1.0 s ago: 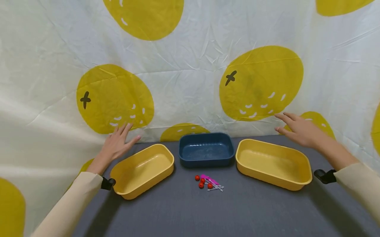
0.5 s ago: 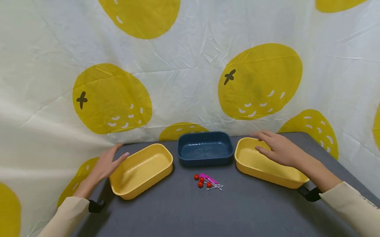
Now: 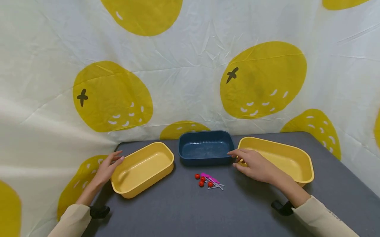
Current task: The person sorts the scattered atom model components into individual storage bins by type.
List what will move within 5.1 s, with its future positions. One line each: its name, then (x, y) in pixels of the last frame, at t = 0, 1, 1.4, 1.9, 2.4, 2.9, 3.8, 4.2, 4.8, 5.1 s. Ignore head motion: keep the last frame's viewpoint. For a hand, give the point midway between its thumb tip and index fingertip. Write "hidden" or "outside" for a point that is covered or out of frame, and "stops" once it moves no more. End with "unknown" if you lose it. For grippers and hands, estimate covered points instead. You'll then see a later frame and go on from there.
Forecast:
thin gray bond stick: (216, 184) (216, 184) (216, 184) (215, 184) (214, 178) (213, 174) (198, 166) (185, 164) (169, 162) (163, 161)
right hand: (235, 161) (221, 181) (222, 189) (224, 188) (225, 182) (224, 178) (208, 168) (195, 165) (178, 161) (172, 159)

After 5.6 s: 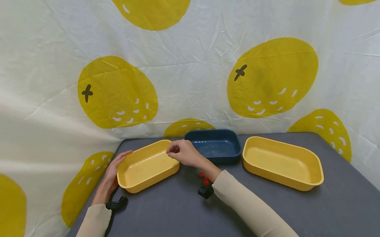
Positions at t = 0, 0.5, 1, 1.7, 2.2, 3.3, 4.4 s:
thin gray bond stick: (161, 155) (156, 156) (149, 158) (143, 158) (143, 159) (146, 161) (148, 165)
right hand: (171, 155) (165, 154) (158, 157) (153, 158) (152, 158) (156, 162) (156, 163)

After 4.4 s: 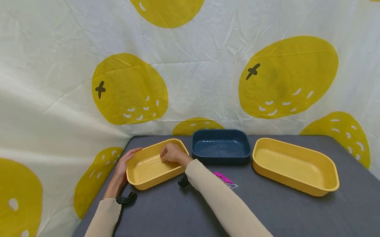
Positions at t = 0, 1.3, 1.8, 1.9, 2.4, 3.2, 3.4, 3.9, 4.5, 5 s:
right hand: (164, 160) (178, 147) (195, 152) (200, 154) (223, 168) (239, 185) (241, 189) stops

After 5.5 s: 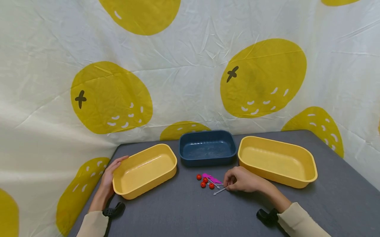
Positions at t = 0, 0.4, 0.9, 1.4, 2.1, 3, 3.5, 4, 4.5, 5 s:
thin gray bond stick: (220, 192) (221, 190) (220, 185) (216, 177) (217, 178) (217, 175) (216, 174) (210, 171) (199, 166) (193, 164)
right hand: (230, 189) (231, 187) (229, 182) (228, 177) (227, 177) (226, 173) (226, 172) (220, 169) (210, 164) (203, 162)

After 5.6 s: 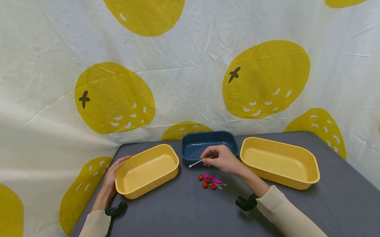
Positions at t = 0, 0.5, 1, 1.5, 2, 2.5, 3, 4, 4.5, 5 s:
thin gray bond stick: (196, 163) (191, 162) (192, 163) (190, 163) (181, 161) (181, 162) (181, 161) (178, 160) (165, 159) (154, 160)
right hand: (205, 162) (201, 160) (202, 161) (199, 161) (189, 159) (190, 159) (189, 159) (186, 158) (174, 157) (163, 157)

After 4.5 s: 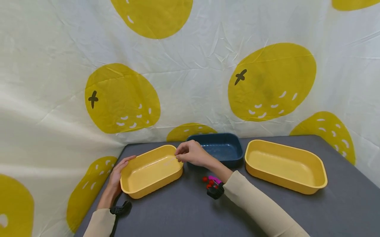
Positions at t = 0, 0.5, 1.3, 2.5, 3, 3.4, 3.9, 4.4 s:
thin gray bond stick: (170, 159) (159, 160) (151, 163) (151, 165) stops
right hand: (179, 158) (168, 157) (159, 160) (160, 165) (160, 165) (160, 165) (158, 164) (155, 162)

